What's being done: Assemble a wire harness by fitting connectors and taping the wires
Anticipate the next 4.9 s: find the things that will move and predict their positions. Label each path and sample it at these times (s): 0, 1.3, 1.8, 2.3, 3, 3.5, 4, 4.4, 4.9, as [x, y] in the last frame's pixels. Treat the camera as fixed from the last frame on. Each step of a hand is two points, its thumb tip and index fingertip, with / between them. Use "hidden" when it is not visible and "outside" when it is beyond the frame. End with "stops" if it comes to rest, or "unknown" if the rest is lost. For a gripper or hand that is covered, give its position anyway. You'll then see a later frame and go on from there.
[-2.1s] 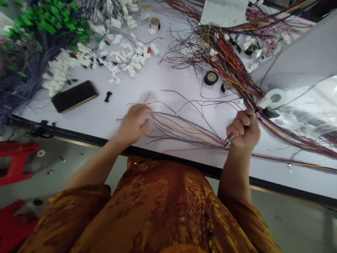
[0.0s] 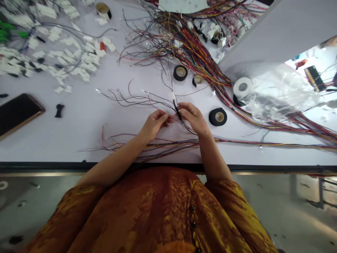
multicolored wire harness: [190, 143] [182, 141] [190, 138] [199, 137] [177, 143] [187, 139] [181, 138] [176, 139] [172, 135]
left hand: [171, 114]/[167, 116] [159, 101]/[166, 104] [160, 127]/[162, 124] [157, 123]/[161, 120] [150, 124]/[155, 120] [150, 122]/[154, 117] unknown
right hand: [180, 111]/[178, 107] [177, 129]/[176, 131] [209, 101]/[206, 98] [248, 126]/[244, 132] [167, 133]/[164, 132] [201, 113]/[195, 118] [177, 110]/[176, 113] [165, 114]/[163, 118] [135, 109]/[136, 115]

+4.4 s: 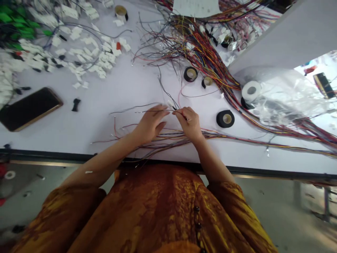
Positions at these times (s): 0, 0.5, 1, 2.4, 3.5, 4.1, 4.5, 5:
multicolored wire harness: [184, 138] [181, 134] [169, 133] [184, 132] [187, 133] stops
small white connector: hidden hidden hidden [45, 22] [141, 107] [146, 110] [144, 111] [141, 107]
left hand: [164, 123]/[167, 118] [117, 103]/[123, 98] [67, 86]/[69, 84] [52, 27]/[54, 28] [141, 102]/[143, 108] [145, 106]/[146, 111] [142, 108]/[145, 105] [139, 101]/[142, 106]
right hand: [175, 112]/[173, 117] [147, 107]/[147, 113] [157, 99]/[155, 105] [154, 103]/[155, 106] [152, 111]/[152, 114] [152, 112]/[153, 116] [151, 109]/[151, 113] [151, 108]/[153, 113]

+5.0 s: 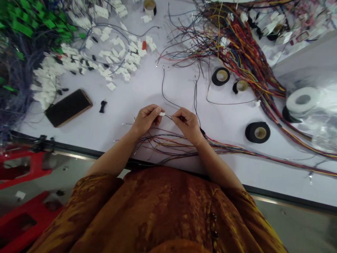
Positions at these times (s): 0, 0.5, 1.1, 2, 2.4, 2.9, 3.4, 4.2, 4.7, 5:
multicolored wire harness: [212, 148] [212, 147] [210, 146] [201, 143] [210, 146] [211, 145] [217, 144] stops
small white connector: [162, 114] [161, 113] [166, 118] [156, 108] [164, 100] stops
left hand: [161, 108]/[163, 113] [161, 107]/[162, 112] [165, 113]/[166, 117] [165, 105]/[164, 107] [151, 134]/[152, 128] [161, 148]/[163, 149] [162, 148]/[164, 151] [168, 149]/[165, 150] [165, 149]/[162, 149] [164, 149]/[161, 149]
right hand: [173, 117]/[175, 122] [174, 118]/[175, 123] [171, 119]/[173, 126] [199, 120]/[194, 120] [222, 138]/[219, 135] [218, 152]/[215, 149] [221, 155]/[218, 153] [225, 138]/[222, 138] [229, 139]/[227, 140] [228, 145]/[225, 143]

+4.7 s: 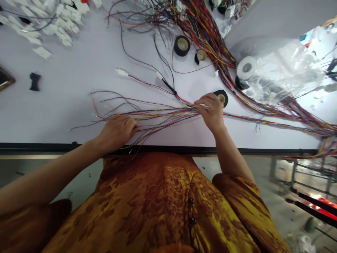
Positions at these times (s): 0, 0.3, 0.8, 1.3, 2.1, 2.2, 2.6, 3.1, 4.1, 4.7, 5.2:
multicolored wire harness: [184, 111] [186, 112] [178, 114] [182, 112] [165, 121] [162, 122] [162, 119] [178, 113] [179, 112] [179, 112] [179, 117]
small black connector: hidden hidden hidden hidden hidden [24, 20] outside [125, 81] [126, 81] [133, 87] [124, 81]
left hand: [137, 127]/[134, 129] [136, 127]/[133, 129] [137, 127]/[134, 129] [157, 124]/[151, 106] [35, 40]/[46, 44] [16, 22]/[27, 24] outside/[11, 6] [124, 75]/[126, 78] [124, 77]/[123, 77] [129, 82]/[131, 83] [121, 75]/[118, 76]
right hand: [196, 105]/[195, 107] [197, 112]/[194, 111] [181, 109]/[181, 113] [204, 87]/[205, 100] [136, 74]/[136, 82] [136, 74]/[135, 80] [136, 81]/[136, 80] [136, 82]/[138, 85] [138, 86]/[139, 91] [138, 88]/[138, 91] [144, 87]/[144, 93]

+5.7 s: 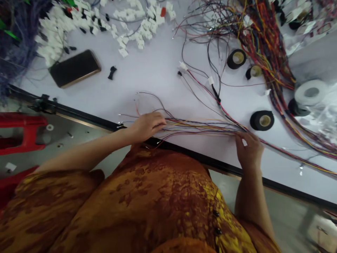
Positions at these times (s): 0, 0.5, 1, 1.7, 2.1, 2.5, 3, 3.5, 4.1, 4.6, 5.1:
multicolored wire harness: [219, 129] [213, 129] [224, 131] [223, 131] [219, 130] [224, 131] [223, 133] [223, 133] [225, 133] [216, 131] [212, 133]
left hand: [168, 127]/[167, 127] [172, 124]/[170, 125] [168, 119]/[172, 115] [158, 139]/[154, 140] [156, 135]/[154, 134] [157, 121]/[155, 119] [161, 114]/[158, 111] [161, 113]/[158, 110] [160, 114]/[156, 111] [165, 115]/[161, 106] [178, 135]/[183, 127]
right hand: [237, 136]/[234, 135] [221, 122]/[217, 123] [238, 106]/[239, 105] [232, 134]/[228, 136] [229, 132]/[226, 134] [236, 130]/[236, 131] [236, 135]/[230, 136] [235, 135]/[233, 137] [233, 136]/[233, 134] [218, 134]/[223, 138] [209, 99]/[207, 112]

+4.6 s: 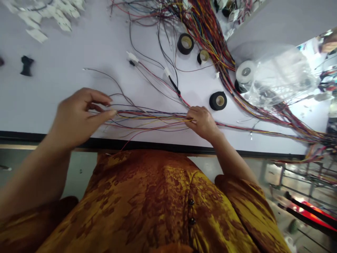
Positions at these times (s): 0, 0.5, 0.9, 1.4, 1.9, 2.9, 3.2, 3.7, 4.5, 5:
multicolored wire harness: [179, 117] [175, 120] [161, 121] [157, 121] [157, 121] [185, 110] [185, 109] stops
small white connector: hidden hidden hidden hidden hidden [114, 60] [120, 65] [124, 70] [125, 71] [127, 72]
left hand: [117, 111]/[110, 101] [145, 130]/[149, 121] [110, 122]/[117, 120] outside outside [114, 62]/[116, 61] [118, 62]/[123, 67] [122, 67]/[127, 70] [123, 69]/[128, 72] [126, 69]/[128, 71]
right hand: [183, 120]/[188, 123] [159, 84]/[163, 99] [143, 60]/[141, 67] [137, 74]/[137, 76] [136, 73]/[136, 77] [136, 69]/[136, 72] [131, 67]/[130, 71] [129, 67]/[134, 79] [132, 74]/[139, 82] [132, 73]/[136, 83]

